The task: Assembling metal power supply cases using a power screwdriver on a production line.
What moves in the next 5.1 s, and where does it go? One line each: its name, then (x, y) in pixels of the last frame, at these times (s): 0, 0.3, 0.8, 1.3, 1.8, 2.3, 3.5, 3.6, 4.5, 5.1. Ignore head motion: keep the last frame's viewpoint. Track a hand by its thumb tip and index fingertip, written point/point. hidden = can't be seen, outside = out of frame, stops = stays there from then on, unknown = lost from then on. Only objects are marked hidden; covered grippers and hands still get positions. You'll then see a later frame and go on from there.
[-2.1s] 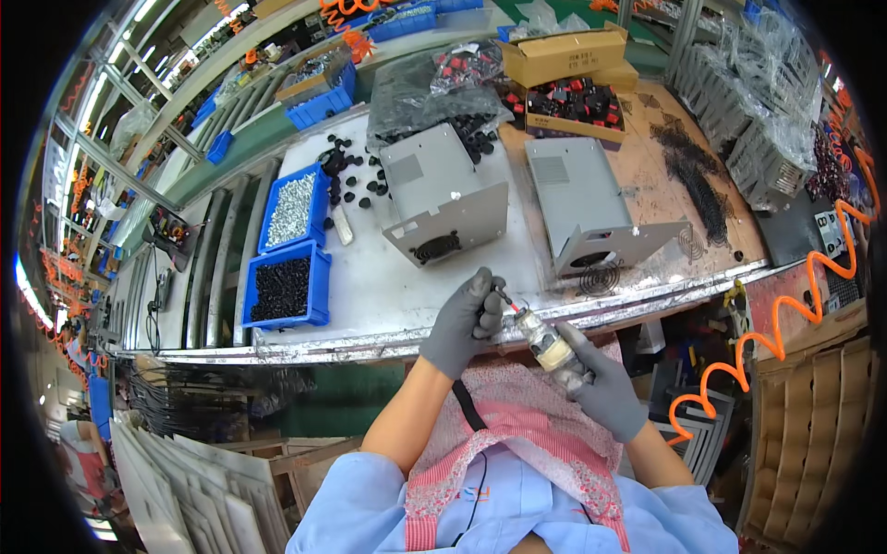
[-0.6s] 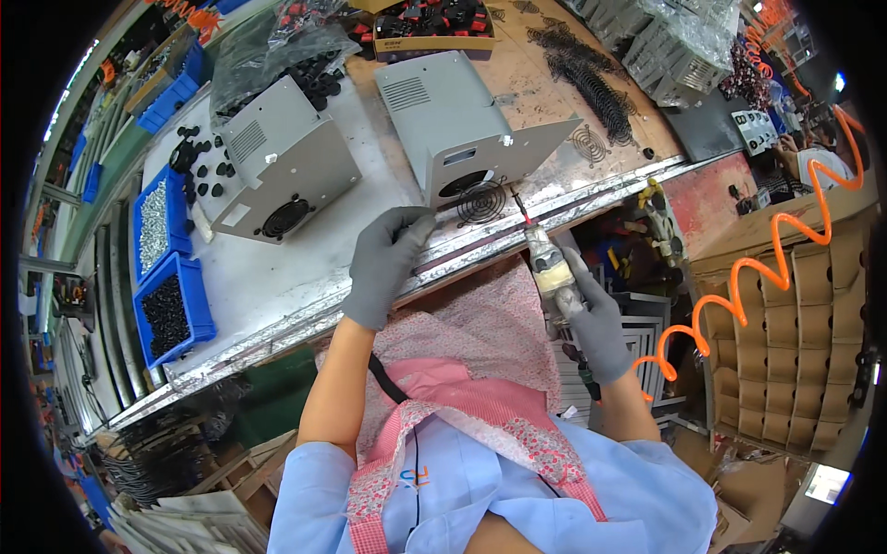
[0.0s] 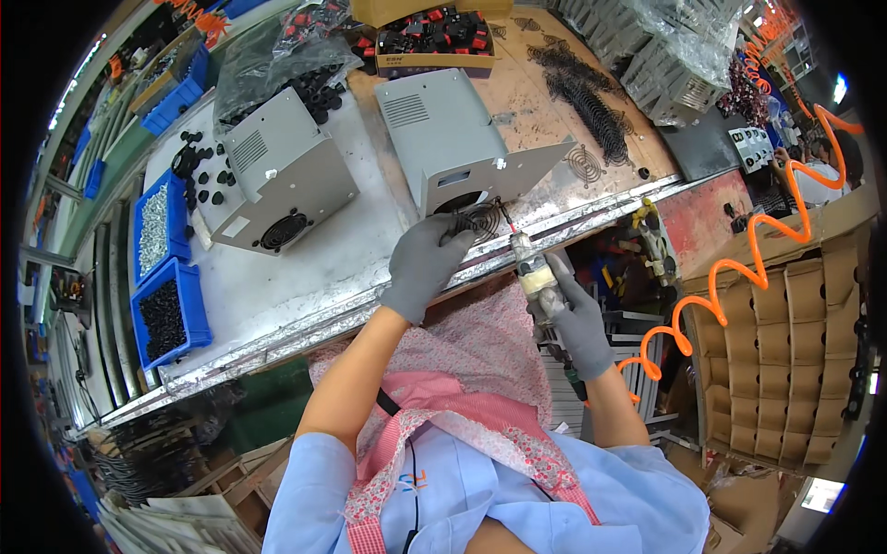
pneumatic screwdriver: (539, 284) (541, 287) (536, 277) (557, 291) (557, 292) (557, 288) (473, 326) (473, 326) (468, 325) (491, 292)
round black wire fan guard: (478, 222) (471, 211) (466, 203) (472, 206) (478, 209) stops
left hand: (469, 236)/(459, 228) (461, 233)/(459, 222) (425, 164)/(424, 164) (491, 198)/(489, 200) (488, 197)/(490, 199) (479, 192)/(485, 194) (371, 239)/(393, 227) (372, 242)/(395, 233) (385, 232)/(411, 247) (434, 240)/(430, 216)
right hand: (545, 295)/(548, 257) (545, 304)/(550, 259) (541, 296)/(547, 250) (561, 307)/(568, 264) (559, 308)/(569, 266) (592, 273)/(551, 267) (481, 349)/(480, 292) (482, 347)/(479, 292) (477, 345)/(472, 294) (502, 319)/(505, 263)

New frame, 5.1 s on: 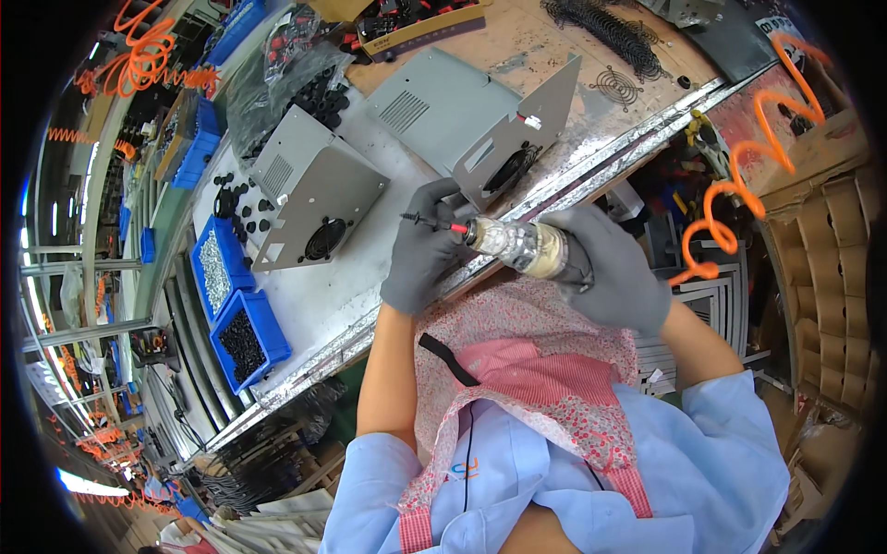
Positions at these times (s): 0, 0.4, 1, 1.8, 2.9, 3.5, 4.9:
pneumatic screwdriver: (542, 252) (523, 226) (531, 258) (573, 274) (569, 278) (542, 290) (530, 307)
left hand: (473, 210)/(465, 185) (480, 213)/(496, 163) (505, 204)/(490, 185) (508, 208)/(482, 190) (457, 197)/(457, 187) (439, 231)/(453, 209) (431, 224)/(437, 214)
right hand: (560, 279)/(547, 218) (550, 239)/(527, 197) (545, 301)/(529, 238) (577, 303)/(577, 251) (588, 277)/(564, 268) (553, 313)/(543, 266) (542, 321)/(526, 293)

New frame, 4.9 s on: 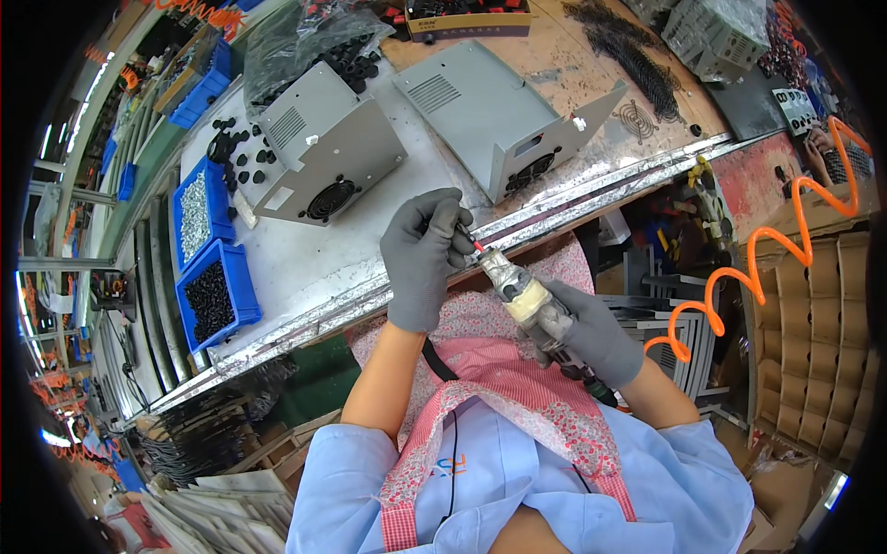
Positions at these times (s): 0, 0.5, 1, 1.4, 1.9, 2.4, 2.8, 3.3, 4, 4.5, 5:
pneumatic screwdriver: (529, 302) (576, 284) (570, 270) (568, 267) (552, 287) (531, 291) (531, 292) (583, 284) (613, 248) (617, 246) (619, 239)
left hand: (451, 202)/(454, 196) (437, 179)/(457, 193) (478, 172)/(490, 197) (478, 163)/(490, 191) (433, 205)/(455, 195) (440, 199)/(466, 218) (439, 199)/(467, 216) (444, 191)/(473, 203) (518, 201)/(505, 180) stops
right hand: (542, 316)/(524, 289) (573, 304)/(571, 268) (564, 285)/(560, 259) (565, 272)/(552, 261) (553, 302)/(546, 273) (535, 312)/(531, 271) (537, 305)/(526, 281) (575, 300)/(567, 265) (604, 247)/(580, 249) (611, 257)/(596, 240) (615, 250)/(600, 231)

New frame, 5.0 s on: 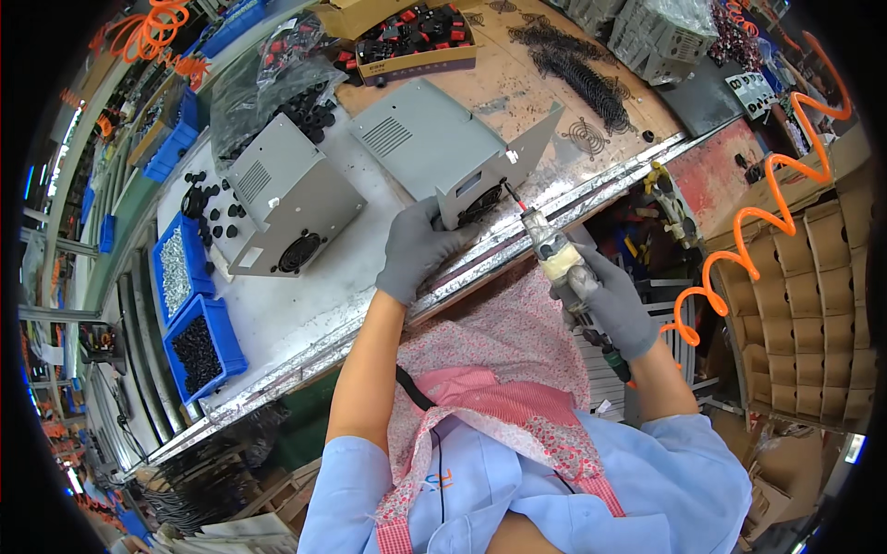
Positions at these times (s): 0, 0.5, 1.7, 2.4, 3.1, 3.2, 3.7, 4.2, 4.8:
pneumatic screwdriver: (563, 266) (567, 267) (687, 216) hidden hidden hidden (711, 164) stops
gray metal power supply case: (445, 148) (445, 148) (454, 158) (454, 158) (395, 209) stops
left hand: (474, 235)/(461, 210) (477, 231)/(462, 214) (166, 326)/(150, 318) (415, 271)/(393, 241) (419, 292)/(394, 270) (414, 308)/(388, 285) (422, 312)/(390, 284) (423, 307)/(391, 282) (420, 302)/(385, 279)
right hand: (572, 271)/(558, 253) (604, 245)/(559, 270) (688, 234)/(700, 221) (674, 168)/(671, 157) (532, 88)/(522, 65) (485, 66)/(477, 43) (435, 48)/(436, 34) (439, 51)/(418, 46) (483, 64)/(472, 67)

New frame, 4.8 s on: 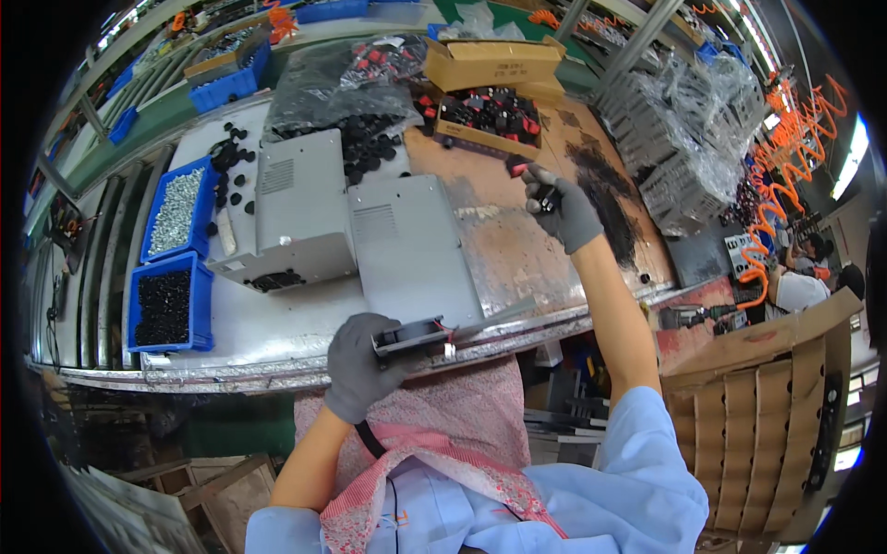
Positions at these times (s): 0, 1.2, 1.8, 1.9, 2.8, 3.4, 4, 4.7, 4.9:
red and black rocker switch: (518, 168) (444, 353) (441, 328) stops
red and black rocker switch: (547, 199) hidden (508, 355) (506, 345) (489, 384) (284, 374) (237, 285) (235, 266) (234, 261)
left hand: (415, 360)/(393, 329) (433, 345)/(417, 306) (444, 347)/(419, 295) (448, 344)/(422, 293) (398, 349)/(394, 323) (253, 380)/(289, 339) (242, 288)/(239, 241) (238, 274)/(240, 232) (239, 268)/(243, 225)
right hand: (543, 172)/(533, 170) (459, 365)/(446, 344) (459, 356)/(492, 307) (460, 344)/(494, 292) (442, 418)/(486, 335) (330, 380)/(283, 349) (259, 289)/(242, 266) (259, 278)/(255, 249) (258, 267)/(262, 247)

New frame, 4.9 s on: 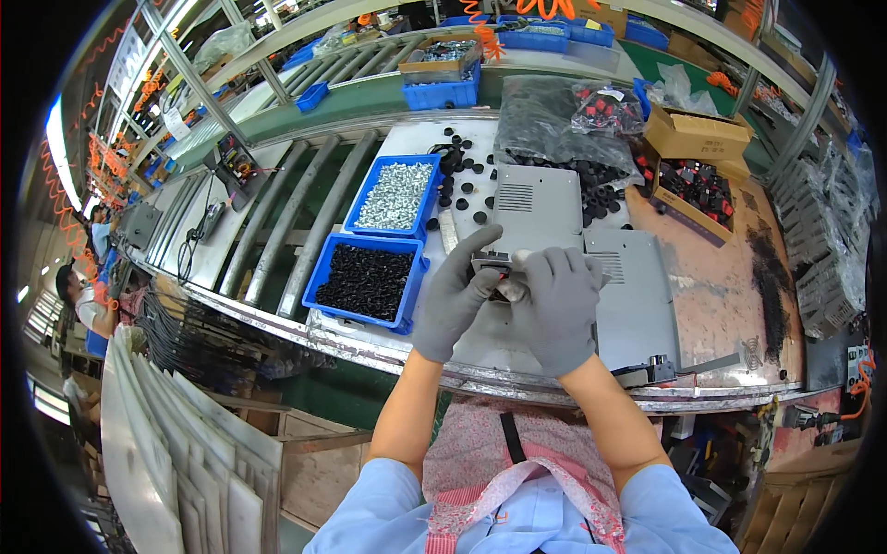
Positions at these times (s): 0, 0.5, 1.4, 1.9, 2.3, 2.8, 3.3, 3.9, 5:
large white plastic board: (139, 450) (139, 450) (143, 524) (153, 531) (264, 525) (299, 415) (287, 305) (299, 272) (281, 279)
left hand: (498, 276)/(496, 237) (501, 270)/(494, 233) (164, 525)/(178, 496) (186, 488)/(212, 478) (307, 473)/(349, 459) (257, 331)/(287, 309) (276, 279)/(295, 245) (275, 319)/(292, 283) (272, 359)/(278, 350)
right hand: (513, 280)/(524, 264) (515, 276)/(523, 262) (510, 386)/(505, 373) (484, 389)/(477, 377) (447, 438)/(376, 412) (596, 335)/(535, 299) (571, 288)/(534, 256) (429, 297)/(418, 252) (344, 365)/(349, 369)

